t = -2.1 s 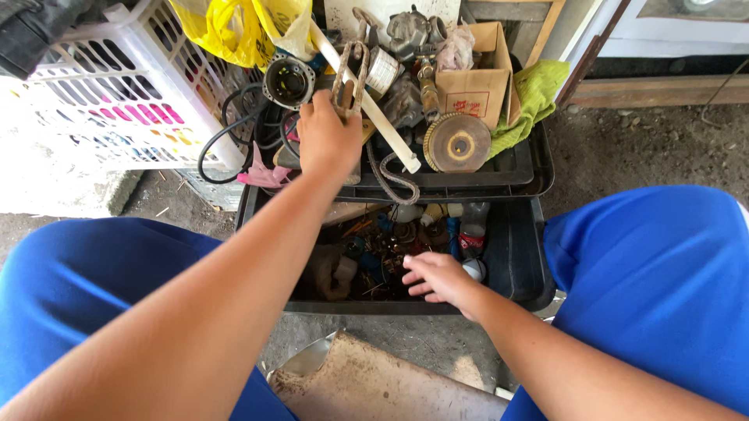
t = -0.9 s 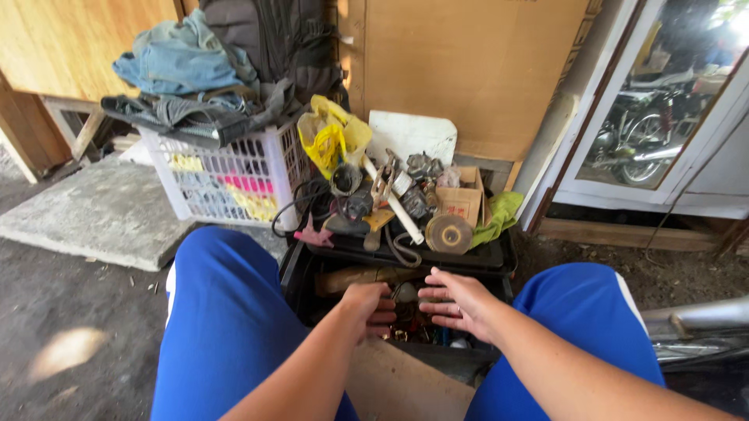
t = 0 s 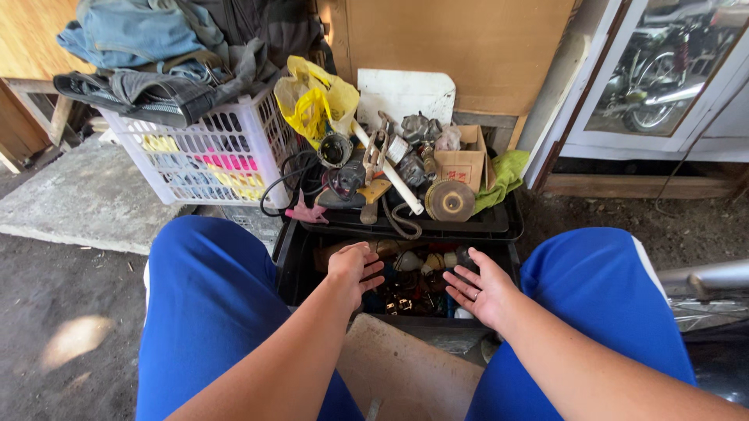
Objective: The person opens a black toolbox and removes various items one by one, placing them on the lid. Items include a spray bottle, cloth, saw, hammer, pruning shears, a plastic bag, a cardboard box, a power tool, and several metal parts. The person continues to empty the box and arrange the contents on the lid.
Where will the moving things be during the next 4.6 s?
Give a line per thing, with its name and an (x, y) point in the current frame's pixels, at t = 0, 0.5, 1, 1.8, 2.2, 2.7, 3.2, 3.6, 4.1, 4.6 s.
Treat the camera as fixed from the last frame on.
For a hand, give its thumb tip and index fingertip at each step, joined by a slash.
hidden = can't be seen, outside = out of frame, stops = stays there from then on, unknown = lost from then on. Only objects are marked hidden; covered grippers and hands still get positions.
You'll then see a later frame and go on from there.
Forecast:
long brown tape-wrapped package: (380, 249) (380, 249) hidden hidden (399, 276) (393, 276) (390, 283) (383, 284) (388, 289) (396, 287)
left hand: (363, 251)/(367, 244) (359, 248)/(362, 246) (366, 261)/(350, 250) (380, 280)/(374, 266) (374, 285)/(378, 261) (353, 291)/(354, 269) (344, 310)/(349, 292) (340, 310)/(349, 294) (324, 292)/(325, 268) (377, 288)/(372, 295)
right hand: (472, 252)/(473, 259) (465, 261)/(461, 270) (449, 271)/(446, 281) (420, 301)/(419, 304) (431, 272)/(435, 284) (446, 274)/(459, 274) (447, 264)/(449, 273) (433, 261)/(442, 260) (443, 270)/(448, 277) (434, 274)/(442, 287)

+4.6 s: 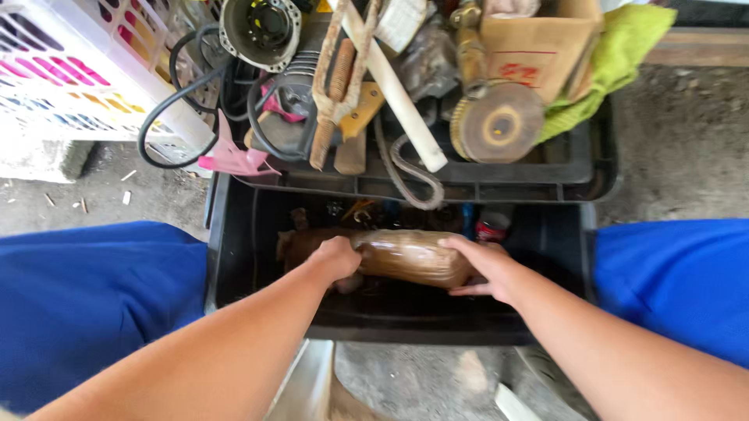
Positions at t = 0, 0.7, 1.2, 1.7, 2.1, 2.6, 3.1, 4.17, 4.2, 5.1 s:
long brown tape-wrapped package: (386, 255) (378, 241) (381, 228) (383, 250) (377, 241) (367, 225) (354, 205) hidden hidden hidden
left hand: (357, 257)/(351, 263) (340, 268)/(325, 251) (310, 230)/(302, 239) (299, 242)/(299, 247) (290, 166)/(293, 161) (314, 195)/(312, 188) (341, 237)/(326, 215) (304, 210)/(311, 188) (304, 210)/(311, 189) (491, 127)/(490, 118)
right hand: (445, 242)/(455, 249) (450, 242)/(458, 244) (467, 221)/(477, 242) (464, 232)/(462, 245) (475, 177)/(467, 176) (464, 209)/(453, 206) (460, 231)/(454, 245) (392, 176)/(386, 182) (393, 176)/(387, 182) (564, 142)/(550, 150)

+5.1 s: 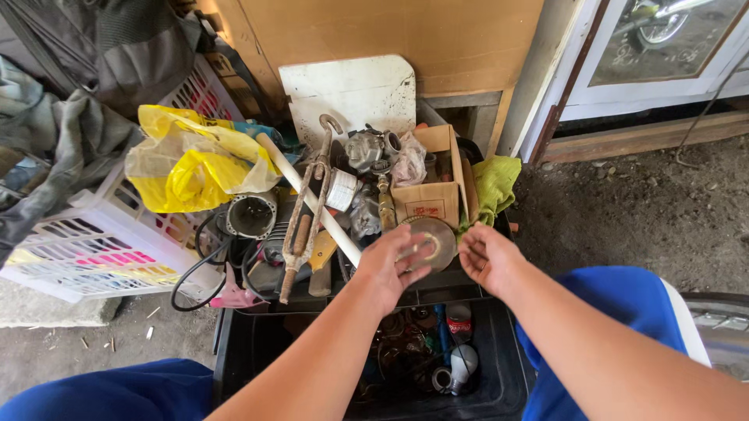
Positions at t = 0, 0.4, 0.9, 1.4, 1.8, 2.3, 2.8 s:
green cloth: (494, 187) (488, 186) (510, 196) (492, 99) (326, 265) (294, 323) (276, 310)
left hand: (403, 235)/(408, 226) (400, 200)/(402, 190) (447, 214)/(433, 176) (405, 160)/(409, 174) (304, 240)/(337, 245) (247, 284)/(277, 293) (133, 304)/(197, 282)
right hand: (474, 228)/(469, 233) (481, 190)/(500, 197) (522, 193)/(524, 202) (506, 62)/(510, 60) (348, 207)/(346, 213) (312, 227)/(318, 236) (326, 203)/(325, 220)

